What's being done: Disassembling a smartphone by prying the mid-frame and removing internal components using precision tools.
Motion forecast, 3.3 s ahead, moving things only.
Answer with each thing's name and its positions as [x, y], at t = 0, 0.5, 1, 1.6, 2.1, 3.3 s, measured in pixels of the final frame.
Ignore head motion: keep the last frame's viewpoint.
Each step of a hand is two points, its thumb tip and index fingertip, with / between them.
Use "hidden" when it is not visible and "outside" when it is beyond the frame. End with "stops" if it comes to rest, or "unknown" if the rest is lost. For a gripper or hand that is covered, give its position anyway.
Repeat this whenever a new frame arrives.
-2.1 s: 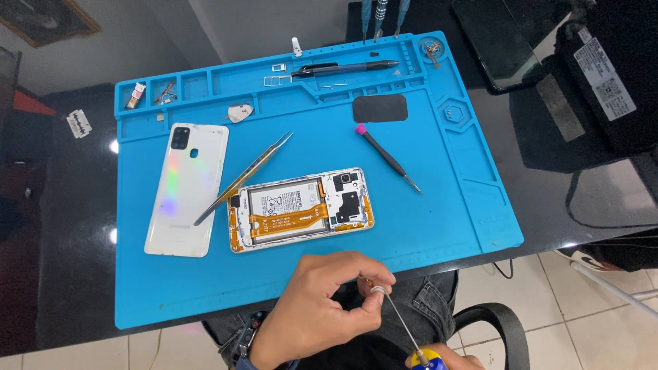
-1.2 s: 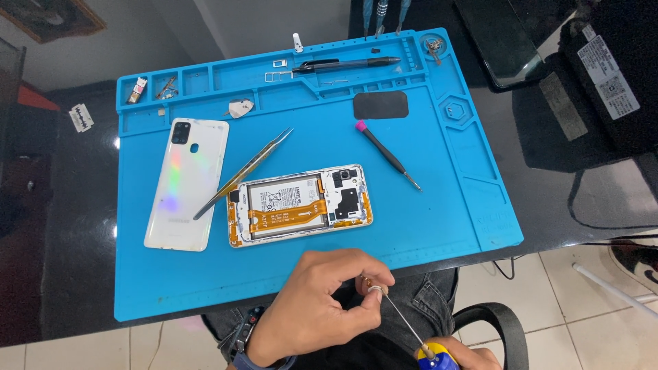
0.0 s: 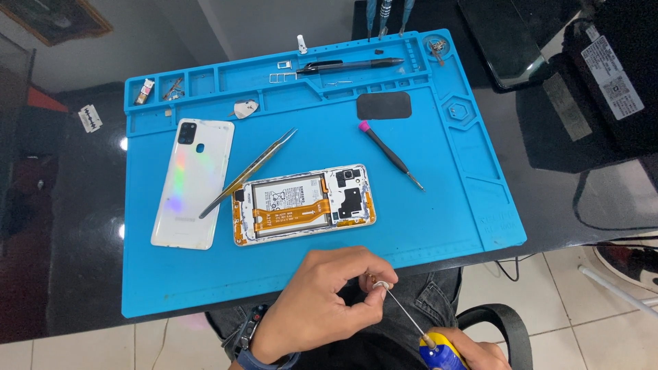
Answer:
blue and yellow rotary glue remover: [441, 356] [439, 356] [436, 353] [413, 348] [391, 336] [405, 334]
small white fingerprint sensor with flex cable: [380, 284] [386, 280] [388, 282] [363, 262] [353, 261] [353, 268]
left hand: [383, 290]/[394, 284] [387, 287]/[389, 270] [388, 294]/[389, 264] [366, 271]/[357, 272] [356, 265]/[340, 258] [355, 269]/[340, 267]
right hand: [422, 365]/[424, 335] [421, 359]/[415, 348] [419, 356]/[414, 342] [399, 351]/[387, 345] [373, 339]/[369, 335] [390, 336]/[382, 335]

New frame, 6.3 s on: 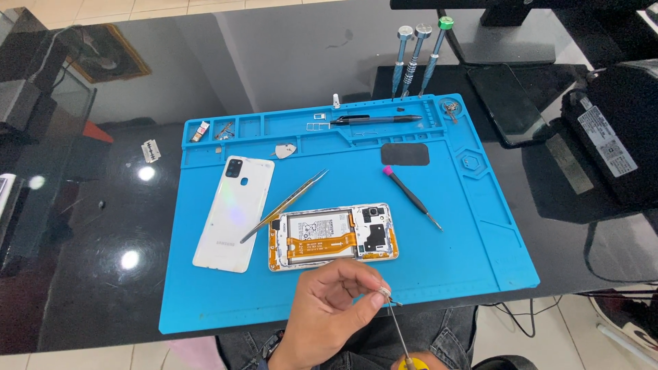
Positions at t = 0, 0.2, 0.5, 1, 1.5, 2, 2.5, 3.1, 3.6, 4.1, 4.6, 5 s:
blue and yellow rotary glue remover: hidden [415, 366] [418, 363] [421, 365] [427, 365] [416, 365] [417, 368] outside outside stops
left hand: [383, 295]/[379, 288] [384, 295]/[382, 289] [390, 290]/[384, 281] [388, 289]/[383, 280] [384, 293]/[379, 284] [381, 289]/[384, 284] [382, 286]/[375, 272] [382, 283]/[378, 280] stops

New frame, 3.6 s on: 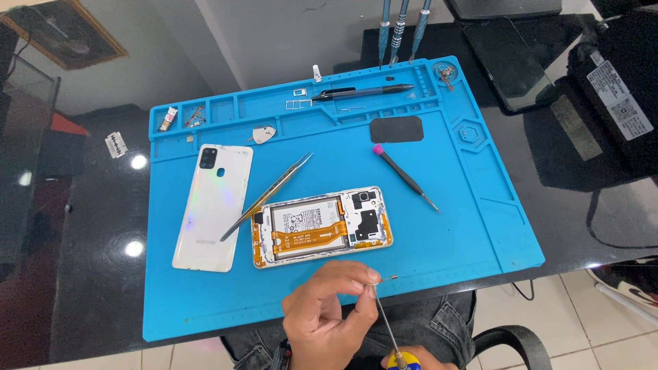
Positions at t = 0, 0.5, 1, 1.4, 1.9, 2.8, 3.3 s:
small white fingerprint sensor with flex cable: [374, 284] [371, 283] [367, 290] [368, 292] [370, 293] stops
right hand: [385, 367]/[384, 356] [388, 366]/[383, 367] [381, 368]/[379, 367] outside/[385, 359] [389, 369]/[388, 354] outside/[393, 346] outside/[395, 345]

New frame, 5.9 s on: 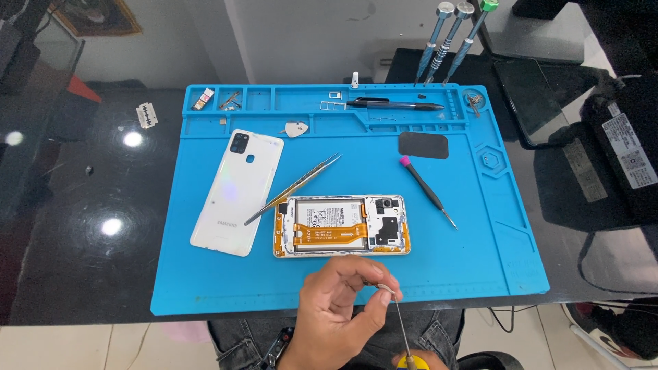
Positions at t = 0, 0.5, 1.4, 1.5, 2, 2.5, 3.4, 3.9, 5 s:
blue and yellow rotary glue remover: [413, 364] [415, 363] [419, 364] [420, 364] [424, 364] [429, 369] [428, 366] [431, 365] [456, 367]
small white fingerprint sensor with flex cable: [386, 288] [390, 287] [391, 290] [392, 291] [396, 292] [399, 291] [396, 297] [397, 298] [402, 300]
left hand: [386, 294]/[381, 277] [388, 293]/[381, 275] [393, 297]/[383, 294] [395, 297]/[382, 294] [397, 299]/[385, 292] [400, 299]/[385, 288] [396, 303]/[382, 298] [396, 304]/[380, 302] [399, 305]/[389, 309]
right hand: [399, 365]/[394, 358] [401, 363]/[396, 358] [408, 369]/[400, 352] outside/[402, 352] outside/[406, 350] [415, 357]/[408, 363] outside/[411, 350] outside/[416, 347] outside/[445, 338]

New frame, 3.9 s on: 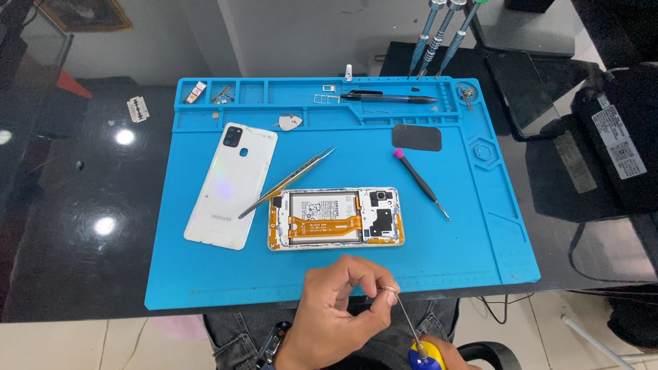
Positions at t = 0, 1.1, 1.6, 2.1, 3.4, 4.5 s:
blue and yellow rotary glue remover: [426, 358] [451, 358] [452, 361] [453, 361] [475, 366] [458, 368]
left hand: [390, 295]/[374, 293] [393, 296]/[383, 299] [390, 297]/[382, 303] [391, 297]/[381, 304] [398, 298]/[394, 281] [396, 296]/[392, 289]
right hand: [415, 366]/[412, 340] [427, 363]/[440, 330] [429, 366]/[440, 333] [428, 368]/[442, 335] outside/[459, 338] outside/[438, 333]

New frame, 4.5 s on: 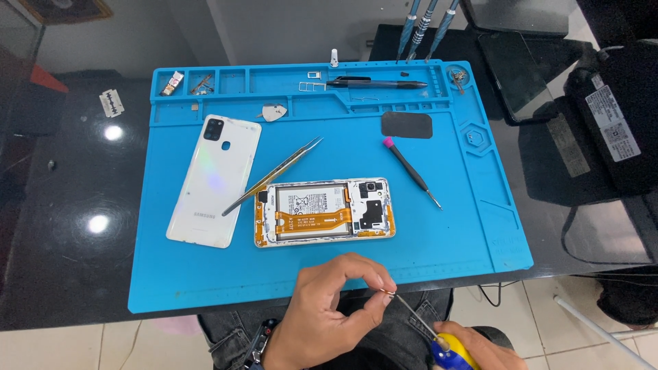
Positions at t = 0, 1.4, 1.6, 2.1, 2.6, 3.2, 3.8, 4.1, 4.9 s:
blue and yellow rotary glue remover: [453, 355] [509, 194] stops
small white fingerprint sensor with flex cable: [388, 292] [225, 292] [307, 282] [350, 261] [351, 258] [352, 256] [352, 260] [350, 257] [333, 265]
gold and silver tweezers: [272, 176] [349, 221] [417, 317] [401, 302] [393, 295] [387, 305] [387, 305] [389, 306] [374, 312]
left hand: [387, 292]/[382, 284] [229, 299]/[224, 287] [306, 287]/[304, 282] [341, 262]/[344, 256] [341, 259]/[343, 256] [343, 254]/[342, 255] [344, 261]/[345, 257] [342, 260]/[341, 249] [329, 267]/[328, 265]
right hand: outside/[433, 321] [316, 204]/[324, 208] [411, 316]/[413, 299] [368, 289]/[381, 297] [370, 283]/[384, 295] [367, 288]/[378, 301] [366, 285]/[378, 301] [368, 280]/[378, 303] [345, 290]/[357, 311]

